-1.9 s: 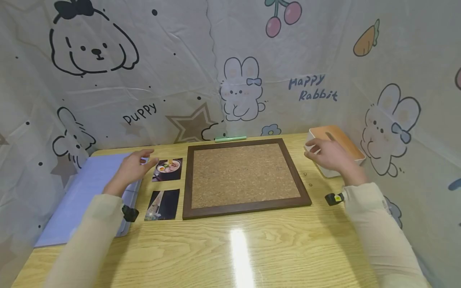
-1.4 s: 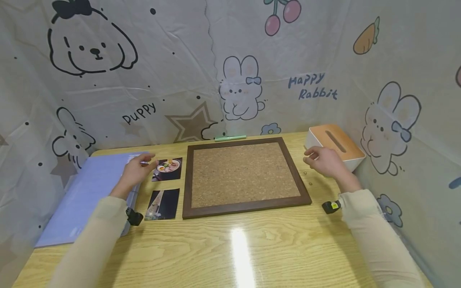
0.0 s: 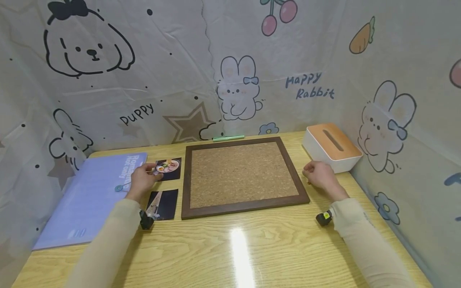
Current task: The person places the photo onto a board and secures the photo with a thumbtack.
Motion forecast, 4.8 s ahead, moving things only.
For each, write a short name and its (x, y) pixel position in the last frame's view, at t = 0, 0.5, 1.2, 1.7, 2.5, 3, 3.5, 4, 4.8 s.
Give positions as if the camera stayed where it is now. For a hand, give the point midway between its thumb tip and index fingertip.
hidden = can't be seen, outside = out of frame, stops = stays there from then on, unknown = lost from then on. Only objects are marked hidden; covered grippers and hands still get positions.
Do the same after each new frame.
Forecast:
ramen bowl photo: (166, 169) (167, 168) (168, 169) (167, 167) (184, 165) (201, 172) (212, 179) (215, 183) (215, 184)
small thumbtack: (303, 173) (303, 172) (302, 170) (297, 168) (277, 163) (261, 163) (242, 165) (230, 169) (217, 173)
left hand: (160, 169) (161, 171) (159, 170) (158, 167) (174, 167) (191, 173) (202, 180) (205, 184) (206, 184)
right hand: (302, 170) (301, 172) (300, 168) (296, 167) (276, 162) (260, 162) (242, 165) (230, 169) (217, 173)

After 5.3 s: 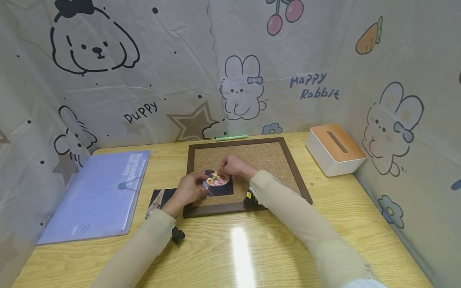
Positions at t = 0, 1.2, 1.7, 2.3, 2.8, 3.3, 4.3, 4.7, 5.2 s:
dark photo of a tower: (160, 200) (160, 200) (160, 200) (160, 200) (160, 200) (160, 200) (170, 203) stops
left hand: (208, 184) (207, 183) (201, 178) (181, 177) (167, 185) (165, 192) (166, 196) (162, 196) (163, 194)
right hand: (220, 172) (222, 170) (234, 168) (248, 166) (263, 166) (279, 167) (303, 174) (308, 180) (309, 182)

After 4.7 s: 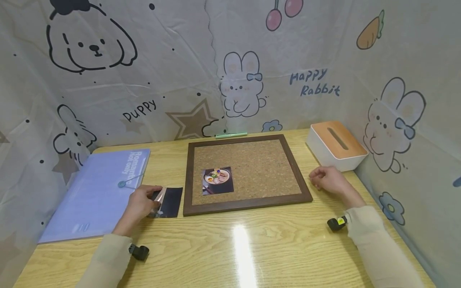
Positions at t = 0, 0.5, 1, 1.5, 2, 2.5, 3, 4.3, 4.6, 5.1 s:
dark photo of a tower: (166, 202) (169, 201) (165, 193) (170, 183) (198, 178) (220, 175) (239, 174) (262, 178) stops
small thumbtack: (310, 178) (311, 179) (307, 175) (303, 172) (296, 168) (290, 165) (282, 162) (266, 165) (263, 167) (263, 168)
left hand: (162, 194) (163, 192) (159, 182) (162, 175) (189, 169) (210, 168) (229, 167) (251, 171) stops
right hand: (308, 177) (309, 179) (305, 173) (300, 171) (294, 167) (288, 164) (280, 161) (265, 163) (263, 167) (263, 168)

